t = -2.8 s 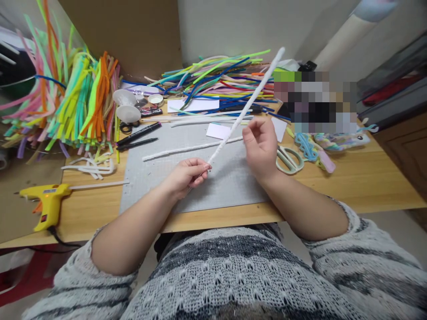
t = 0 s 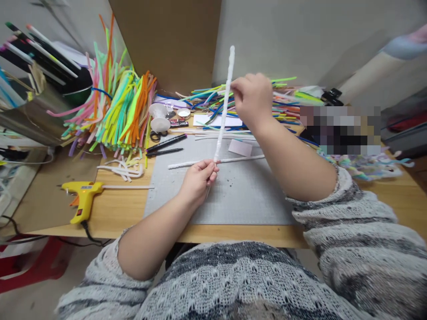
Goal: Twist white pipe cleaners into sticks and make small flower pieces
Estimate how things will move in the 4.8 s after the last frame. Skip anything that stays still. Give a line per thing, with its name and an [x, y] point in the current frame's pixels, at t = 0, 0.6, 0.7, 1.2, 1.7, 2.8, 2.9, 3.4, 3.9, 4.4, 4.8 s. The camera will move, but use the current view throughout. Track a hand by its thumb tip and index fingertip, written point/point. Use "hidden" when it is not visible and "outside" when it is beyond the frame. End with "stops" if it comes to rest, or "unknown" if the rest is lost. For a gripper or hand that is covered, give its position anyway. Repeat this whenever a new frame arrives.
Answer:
thick twisted white pipe cleaner stick: [225, 108] [248, 123] [249, 126] [250, 127] [257, 124] [284, 169] [232, 170] [261, 101] [260, 97] [270, 100] [305, 160]
thin white pipe cleaner: [235, 92] [282, 143] [279, 142] [276, 142] [277, 141] [255, 127] [254, 129] [251, 143] [277, 163] [285, 171] [294, 159]
left hand: [219, 163]/[219, 163] [230, 172]/[230, 174] [230, 174]/[230, 176] [232, 174]/[231, 177] [233, 176]/[232, 178] [228, 181]/[231, 182] [226, 179]/[231, 179] [227, 170]/[224, 172] [230, 170]/[225, 177] [225, 167]/[219, 169] [221, 174]/[223, 178]
right hand: [232, 87]/[230, 91] [234, 169]/[232, 171] stops

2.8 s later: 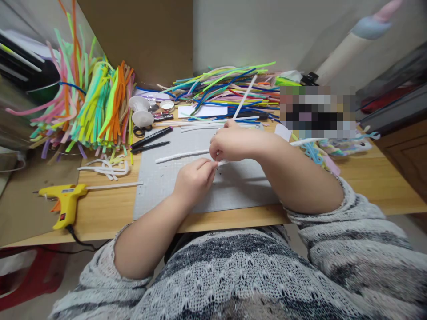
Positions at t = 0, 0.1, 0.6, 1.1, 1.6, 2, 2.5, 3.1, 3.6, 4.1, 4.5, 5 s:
thick twisted white pipe cleaner stick: [267, 151] [218, 158] [237, 83] [235, 78] [246, 81] [284, 139] [324, 157] [288, 166] [312, 161] [284, 211] [285, 203] [234, 205]
thin white pipe cleaner: [237, 113] [236, 115] [232, 127] [258, 143] [266, 151] [273, 138] [245, 127] [264, 138] [232, 171] [259, 220] [232, 161] [203, 139]
left hand: [215, 169]/[219, 170] [213, 167]/[218, 166] [212, 156]/[209, 159] [214, 156]/[212, 164] [210, 155]/[205, 158] [208, 162]/[210, 166] [214, 167]/[216, 167] [210, 160]/[209, 161] [219, 160]/[223, 159] [220, 164]/[221, 160] [231, 167]/[229, 170] [241, 187]/[233, 190]

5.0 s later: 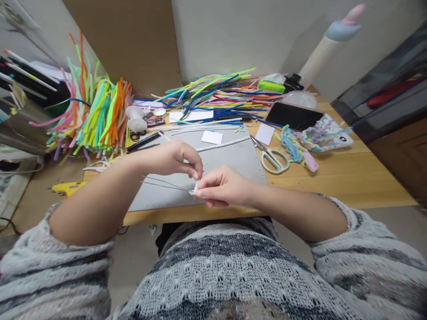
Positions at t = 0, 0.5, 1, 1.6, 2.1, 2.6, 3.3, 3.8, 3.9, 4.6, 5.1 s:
thick twisted white pipe cleaner stick: [196, 193] [212, 162] [205, 195] [212, 170] [206, 201] [214, 167] [211, 181] [255, 175] [254, 174] [252, 170] [285, 161]
thin white pipe cleaner: [170, 140] [147, 168] [205, 183] [151, 170] [203, 183] [209, 177] [169, 180] [167, 187] [167, 187] [200, 182] [201, 184]
left hand: [203, 178]/[199, 181] [208, 173]/[206, 177] [208, 174]/[205, 179] [207, 183]/[206, 186] [206, 168]/[205, 171] [204, 186]/[206, 185] [209, 186]/[209, 189] [210, 182]/[206, 193] [210, 183]/[209, 191] [198, 174]/[197, 177] [199, 186]/[198, 185]
right hand: [197, 195]/[201, 202] [213, 162]/[214, 170] [208, 197]/[212, 203] [212, 173]/[210, 175] [205, 202]/[210, 204] [212, 170]/[213, 171] [212, 184]/[213, 187] [205, 177]/[200, 178] [206, 175]/[202, 177] [206, 193]/[208, 195] [214, 183]/[214, 185]

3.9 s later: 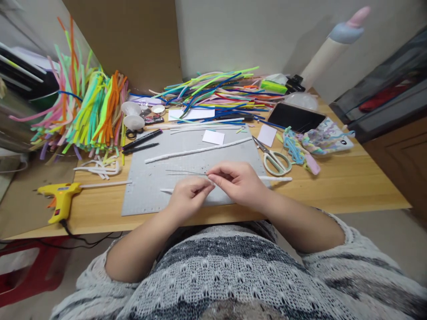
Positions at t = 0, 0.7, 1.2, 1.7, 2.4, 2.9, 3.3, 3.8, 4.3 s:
thick twisted white pipe cleaner stick: [263, 178] [261, 174] [296, 165] [302, 174] [294, 171] [305, 178] [279, 179] [277, 178] [292, 175]
thin white pipe cleaner: [168, 190] [205, 185] [206, 188] [213, 188] [206, 185] [215, 186] [210, 186] [207, 188] [207, 183]
left hand: [214, 186]/[212, 194] [203, 177]/[201, 180] [204, 190]/[203, 189] [210, 199]/[207, 200] [202, 185]/[203, 187] [210, 193]/[210, 197] [210, 190]/[208, 194] [202, 180]/[200, 184] [202, 183]/[203, 181]
right hand: [210, 179]/[206, 180] [212, 198]/[213, 200] [219, 187]/[218, 189] [223, 180]/[216, 178] [221, 187]/[215, 188] [227, 179]/[214, 177] [224, 186]/[212, 180] [224, 198]/[211, 196] [228, 187]/[212, 184]

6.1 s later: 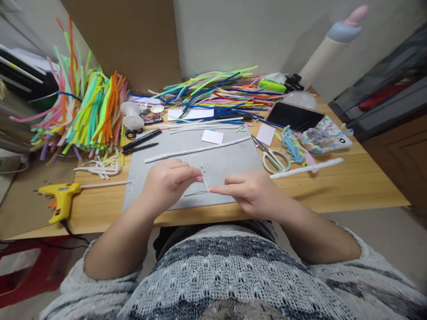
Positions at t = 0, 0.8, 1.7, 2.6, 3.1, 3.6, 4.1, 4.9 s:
thick twisted white pipe cleaner stick: [279, 175] [294, 179] [300, 177] [292, 175] [291, 175] [293, 175] [293, 174] [291, 181]
thin white pipe cleaner: [205, 182] [220, 179] [219, 177] [215, 183] [214, 185] [212, 184] [215, 185] [216, 167]
left hand: [202, 178]/[202, 180] [218, 189]/[215, 191] [217, 183]/[213, 185] [212, 178]/[209, 181] [212, 178]/[209, 181] [210, 175]/[208, 179] [212, 178]/[211, 180] [210, 175]/[213, 177]
right hand: [233, 189]/[209, 189] [246, 176]/[222, 169] [251, 178]/[226, 174] [249, 187]/[224, 187] [248, 189]/[225, 188] [247, 187]/[225, 187] [247, 187]/[225, 187] [236, 174]/[223, 170]

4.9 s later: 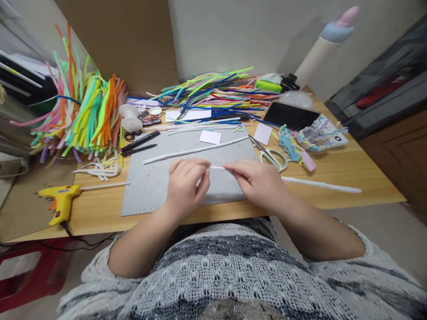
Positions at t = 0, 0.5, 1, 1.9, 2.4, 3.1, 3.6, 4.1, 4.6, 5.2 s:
thick twisted white pipe cleaner stick: [286, 179] [248, 103] [230, 106] [252, 128] [247, 131] [241, 135] [241, 137] [249, 134] [245, 134] [244, 134]
thin white pipe cleaner: [212, 167] [203, 165] [203, 171] [199, 176] [200, 177] [196, 184] [194, 187] [199, 175] [201, 181] [199, 181]
left hand: [207, 174]/[210, 177] [203, 166]/[199, 164] [205, 170]/[203, 171] [204, 174]/[205, 178] [205, 172]/[210, 176] [208, 172]/[209, 180] [208, 170]/[208, 178] [202, 171]/[201, 178] [206, 172]/[207, 180] [207, 172]/[208, 178]
right hand: [232, 173]/[220, 169] [215, 149]/[210, 157] [211, 151]/[206, 159] [216, 159]/[214, 163] [216, 159]/[213, 164] [213, 165]/[210, 171] [209, 166]/[210, 171] [212, 160]/[214, 163] [212, 164]/[212, 168] [210, 165]/[208, 163]

